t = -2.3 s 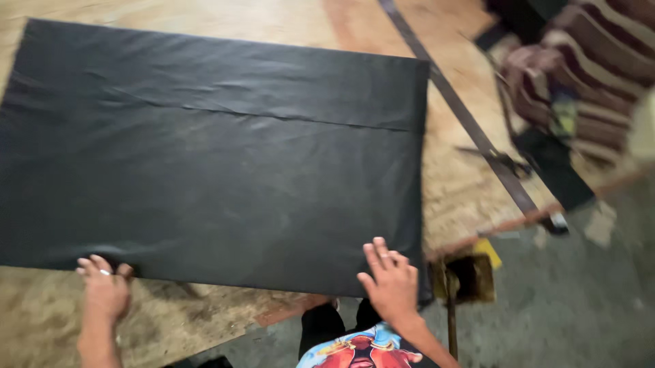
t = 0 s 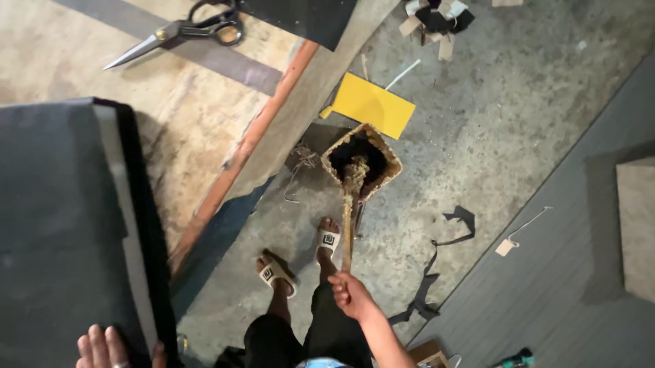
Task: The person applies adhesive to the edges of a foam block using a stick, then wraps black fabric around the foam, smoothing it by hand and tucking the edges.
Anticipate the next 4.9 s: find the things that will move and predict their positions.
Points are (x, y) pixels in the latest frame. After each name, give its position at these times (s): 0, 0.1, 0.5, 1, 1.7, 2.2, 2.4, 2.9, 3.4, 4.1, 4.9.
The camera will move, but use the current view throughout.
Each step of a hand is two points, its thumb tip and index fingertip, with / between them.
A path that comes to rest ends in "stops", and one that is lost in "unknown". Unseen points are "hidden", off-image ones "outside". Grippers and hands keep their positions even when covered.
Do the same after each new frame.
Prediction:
foam block wrapped in black fabric: (56, 256) (45, 260) outside outside outside outside outside outside outside outside outside
flat wooden glue stick: (348, 230) (349, 226) hidden hidden (343, 228) (339, 194) (332, 201) (347, 226) (363, 279) (309, 283) (246, 339)
left hand: (155, 342)/(117, 335) (163, 343)/(128, 336) (156, 350)/(110, 339) (167, 323)/(143, 318) (143, 350)/(108, 339) unknown
right hand: (338, 273)/(332, 280) (347, 265)/(343, 273) (311, 198)/(311, 195) (282, 182)/(283, 178) (332, 227)/(334, 220) (331, 220)/(327, 215) (324, 212)/(324, 209) (338, 257)/(337, 268) (348, 324)/(360, 302) (326, 326)/(330, 302) (265, 358)/(263, 324)

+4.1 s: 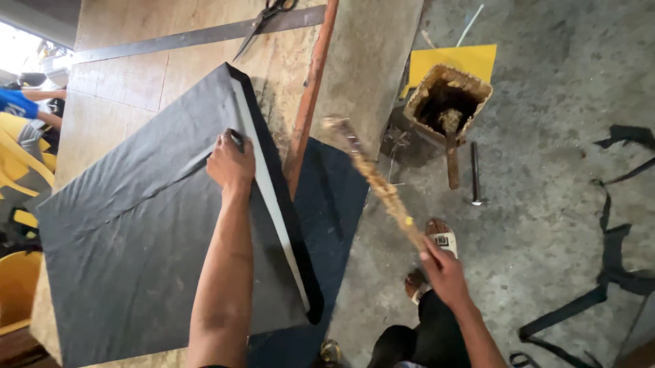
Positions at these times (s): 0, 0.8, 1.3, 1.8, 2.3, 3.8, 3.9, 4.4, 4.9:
foam block wrapped in black fabric: (164, 235) (180, 196) (186, 200) (191, 204) (205, 196) (230, 202) (232, 200) (228, 198) (213, 206)
flat wooden glue stick: (394, 204) (336, 238) (340, 254) (373, 306) (407, 316) (430, 320) (431, 320) (384, 299) (395, 290)
left hand: (245, 144)/(228, 130) (244, 134)/(243, 140) (254, 139)/(252, 147) (256, 139)/(250, 152) (270, 152)/(268, 140) (270, 174)/(271, 167) (272, 174)/(273, 165) (255, 169)/(262, 177) (262, 167)/(267, 174)
right hand: (420, 256)/(425, 237) (359, 264)/(358, 240) (363, 273)/(362, 253) (407, 330)/(398, 306) (446, 341)/(435, 308) (504, 359)/(472, 322) (485, 350)/(463, 315) (428, 331)/(416, 306) (447, 329)/(434, 306)

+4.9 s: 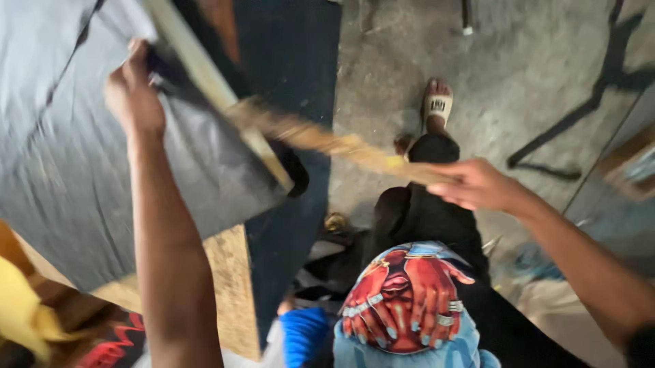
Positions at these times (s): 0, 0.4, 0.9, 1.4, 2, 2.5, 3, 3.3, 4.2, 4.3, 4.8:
foam block wrapped in black fabric: (97, 133) (122, 122) (132, 185) (143, 201) (157, 211) (173, 214) (177, 217) (177, 212) (191, 239) (191, 240) (194, 247)
flat wooden glue stick: (374, 158) (543, 90) outside stops
left hand: (133, 47)/(152, 54) (159, 125)/(142, 107) (227, 180)/(201, 170) (226, 213)/(203, 210) (264, 211)/(225, 206) (247, 236)/(223, 236) (289, 245)/(247, 245) (296, 250)/(249, 248) (227, 190)/(181, 196) (232, 190)/(183, 196) (238, 199)/(189, 203)
right hand: (435, 190)/(419, 167) (549, 125)/(561, 97) outside (224, 110)/(211, 111) (239, 200)/(211, 199) (236, 228)/(221, 229) (275, 217)/(250, 235) (278, 210)/(252, 237) (228, 174)/(187, 185) (228, 173)/(188, 186) (210, 154)/(164, 169)

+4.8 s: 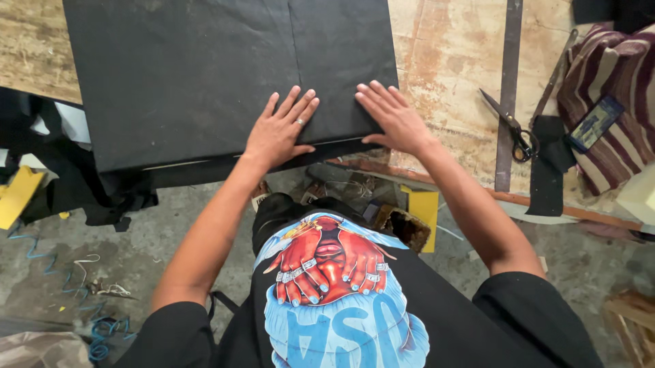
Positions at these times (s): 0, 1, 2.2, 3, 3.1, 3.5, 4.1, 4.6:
foam block wrapped in black fabric: (230, 56) (289, 56) (313, 64) (292, 67) (286, 63) (268, 56) (239, 39) (264, 39)
left hand: (309, 151)/(314, 98) (170, 172)/(148, 115) (209, 179)/(214, 169) (201, 190)/(193, 176) (198, 192)/(186, 178) (246, 175)/(247, 171) (346, 174)/(350, 155) (322, 179)/(328, 152)
right hand: (364, 147)/(358, 94) (404, 149)/(408, 100) (321, 151)/(313, 145) (329, 157)/(325, 149) (339, 154)/(333, 146) (365, 157)/(358, 147) (372, 146)/(368, 142) (417, 156)/(411, 136)

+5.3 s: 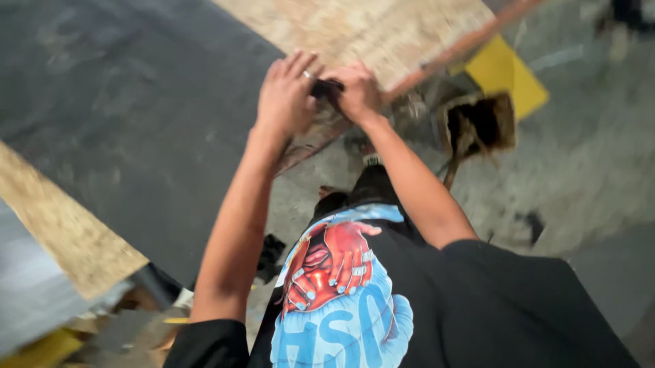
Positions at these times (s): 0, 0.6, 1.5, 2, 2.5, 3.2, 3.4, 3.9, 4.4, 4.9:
foam block wrapped in black fabric: (118, 112) (165, 74) (146, 90) (133, 104) (127, 141) (148, 123) (138, 141) (104, 203) (105, 211) (153, 151)
left hand: (309, 101)/(319, 65) (323, 105)/(329, 96) (257, 79)/(256, 55) (146, 239)/(126, 233) (142, 268)/(133, 272) (195, 259)/(183, 260) (189, 266)/(181, 267) (185, 284)/(175, 286) (200, 271)/(178, 279) (185, 278)/(174, 272)
right hand: (328, 86)/(323, 76) (339, 115)/(339, 88) (334, 108)/(334, 86) (338, 90)/(339, 69) (248, 150)/(232, 126) (195, 172)/(168, 161) (169, 250)/(145, 254) (170, 288)/(164, 299) (146, 291)/(129, 298) (183, 223)/(173, 225)

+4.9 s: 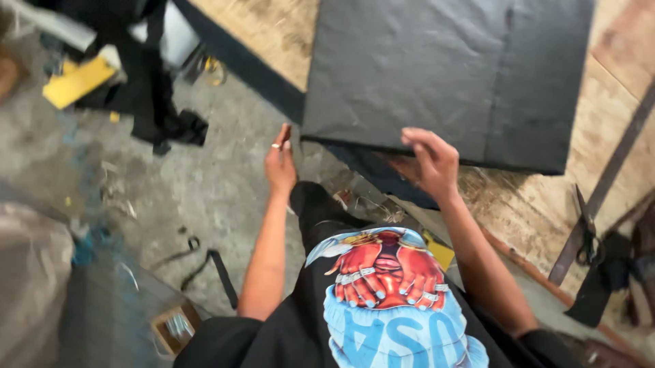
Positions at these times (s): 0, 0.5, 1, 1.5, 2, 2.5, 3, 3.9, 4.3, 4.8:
foam block wrapped in black fabric: (445, 66) (434, 46) (497, 137) (496, 162) (499, 153) (502, 143) (505, 134) (524, 137) (527, 129) (536, 134)
flat wooden glue stick: (530, 302) (530, 302) (530, 302) (509, 312) (524, 325) (496, 307) (519, 315) (514, 293) (495, 304) (491, 293)
left hand: (287, 144)/(282, 127) (319, 113)/(330, 113) (454, 165)/(449, 142) (485, 183)/(488, 158) unknown
right hand: (415, 146)/(406, 136) (473, 255)/(471, 249) (435, 292)/(449, 301) (420, 291)/(410, 289) (426, 291)/(433, 293) (427, 271)/(424, 268) (449, 277)/(449, 271) (460, 253)/(456, 251) (424, 262)/(428, 262) (434, 252)/(431, 252)

